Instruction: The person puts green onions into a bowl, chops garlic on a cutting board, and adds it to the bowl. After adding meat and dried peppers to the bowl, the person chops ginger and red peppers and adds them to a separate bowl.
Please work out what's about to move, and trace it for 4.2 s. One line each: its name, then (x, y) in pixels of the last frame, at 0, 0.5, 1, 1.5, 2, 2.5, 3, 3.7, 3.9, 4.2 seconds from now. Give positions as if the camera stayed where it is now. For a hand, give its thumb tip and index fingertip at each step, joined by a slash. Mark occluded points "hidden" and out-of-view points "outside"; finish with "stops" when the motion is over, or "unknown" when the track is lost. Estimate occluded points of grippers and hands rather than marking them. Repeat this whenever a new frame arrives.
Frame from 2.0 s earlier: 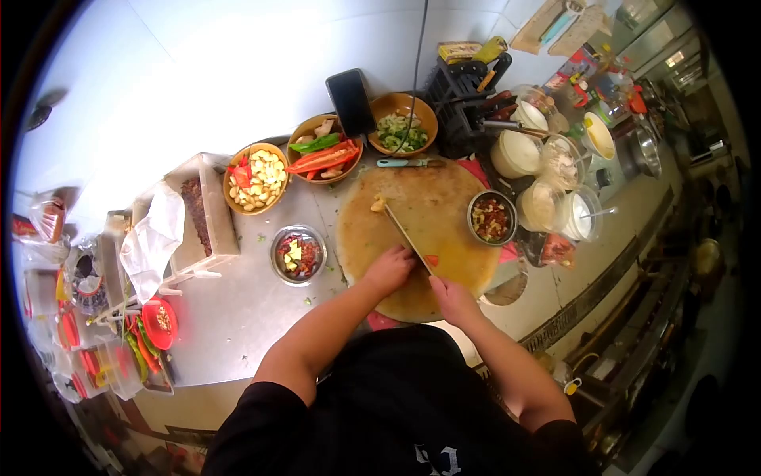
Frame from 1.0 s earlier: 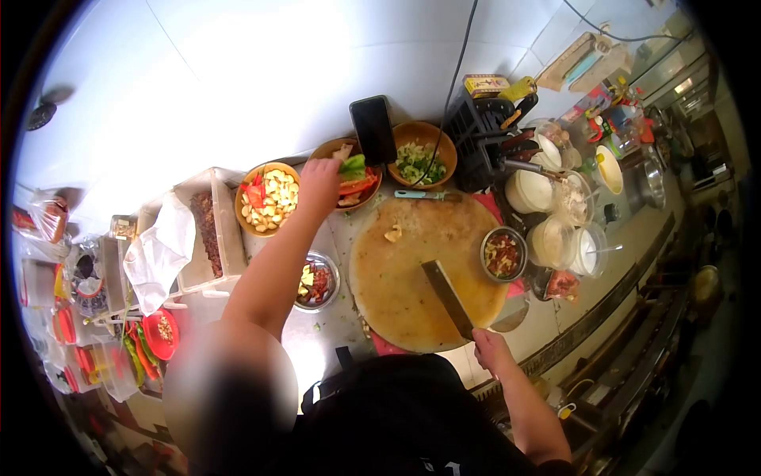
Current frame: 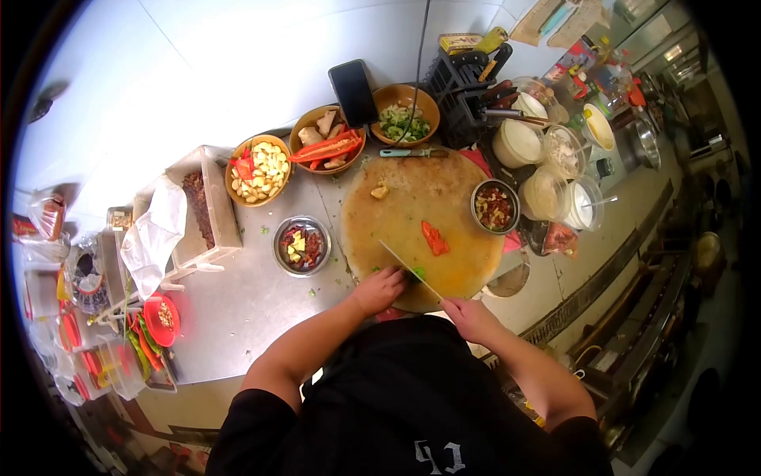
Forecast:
cleaver: (411, 270) (392, 250) (386, 251) (376, 263) (378, 269) (376, 267) (368, 258) (467, 258) (474, 268) (437, 285)
green pepper: (416, 274) (417, 270) (418, 268) (410, 272) (407, 272) (406, 268) (406, 268) (425, 268) (435, 262) (404, 260)
red pepper slices: (434, 238) (434, 238) (434, 238) (434, 238) (434, 238) (434, 238) (434, 238) (434, 238) (442, 246) (426, 263)
left hand: (394, 293)/(405, 282) (393, 293)/(400, 281) (391, 290)/(397, 281) (379, 287)/(385, 280) (370, 287)/(376, 278) (373, 284)/(378, 278) (371, 285)/(378, 278) (413, 250)/(408, 228) (440, 260)/(438, 230) (439, 280)/(431, 252)
right hand: (444, 304)/(443, 307) (426, 283)/(428, 290) (414, 284)/(415, 290) (407, 292)/(411, 298) (407, 297)/(411, 303) (404, 295)/(408, 300) (399, 291)/(405, 296) (488, 295)/(480, 315) (500, 293)/(494, 324) (458, 303)/(458, 336)

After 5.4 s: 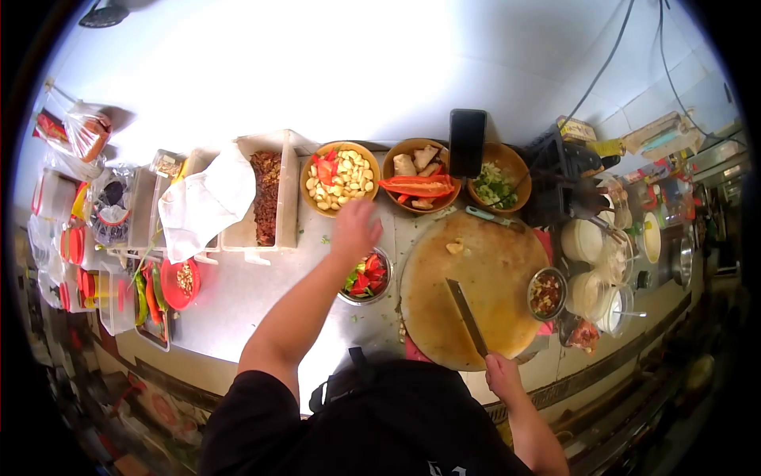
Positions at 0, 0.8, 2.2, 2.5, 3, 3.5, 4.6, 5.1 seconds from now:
cleaver: (467, 318) (469, 319) (456, 347) (465, 389) (438, 347) (429, 306) (477, 321) (477, 316)
long red pepper piece: (416, 186) (416, 186) (416, 186) (416, 186) (416, 186) (416, 186) (406, 155) (442, 332)
handful of garlic cloves: hidden (350, 190) hidden (452, 343) (442, 326) (365, 272) stops
left hand: (379, 220)/(375, 207) (356, 198)/(349, 193) (421, 275)/(419, 258) (440, 333)/(441, 311) (449, 336)/(445, 310) (341, 258)/(339, 252) (402, 176)/(394, 149) (427, 336)/(443, 319)
right hand: (489, 355)/(486, 369) (483, 363)/(481, 358) (437, 399)/(456, 374) (439, 442)/(460, 419) (428, 394)/(431, 389) (437, 366)/(434, 352) (482, 373)/(482, 360) (481, 371)/(480, 365)

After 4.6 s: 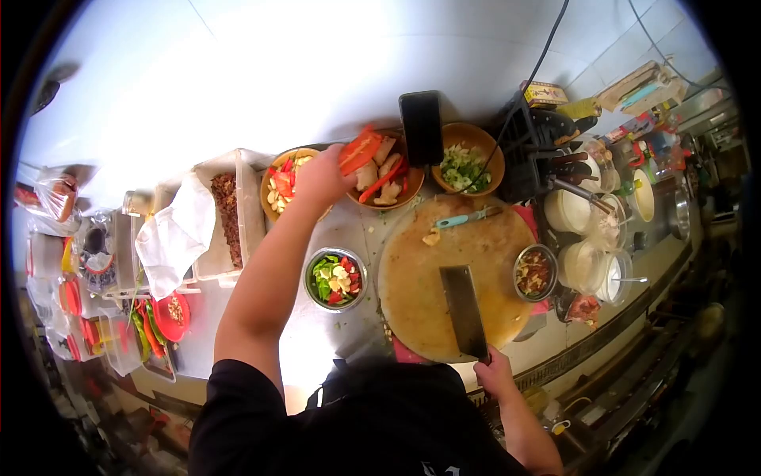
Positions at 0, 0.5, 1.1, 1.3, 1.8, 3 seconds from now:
cleaver: (464, 312) (462, 307) (450, 337) (442, 328) (440, 321) (431, 312)
long red pepper piece: (358, 152) (427, 329) (399, 312) (397, 312) hidden (432, 327)
left hand: (355, 177)/(344, 149) (411, 335)/(425, 316) (426, 339)/(436, 329) (426, 340)/(438, 328) (427, 346)/(440, 333) (416, 349)/(430, 334)
right hand: (476, 365)/(474, 351) (473, 363)/(472, 357) (478, 373)/(476, 361) (466, 364)/(465, 353) (459, 360)/(455, 352) (452, 355)/(448, 352)

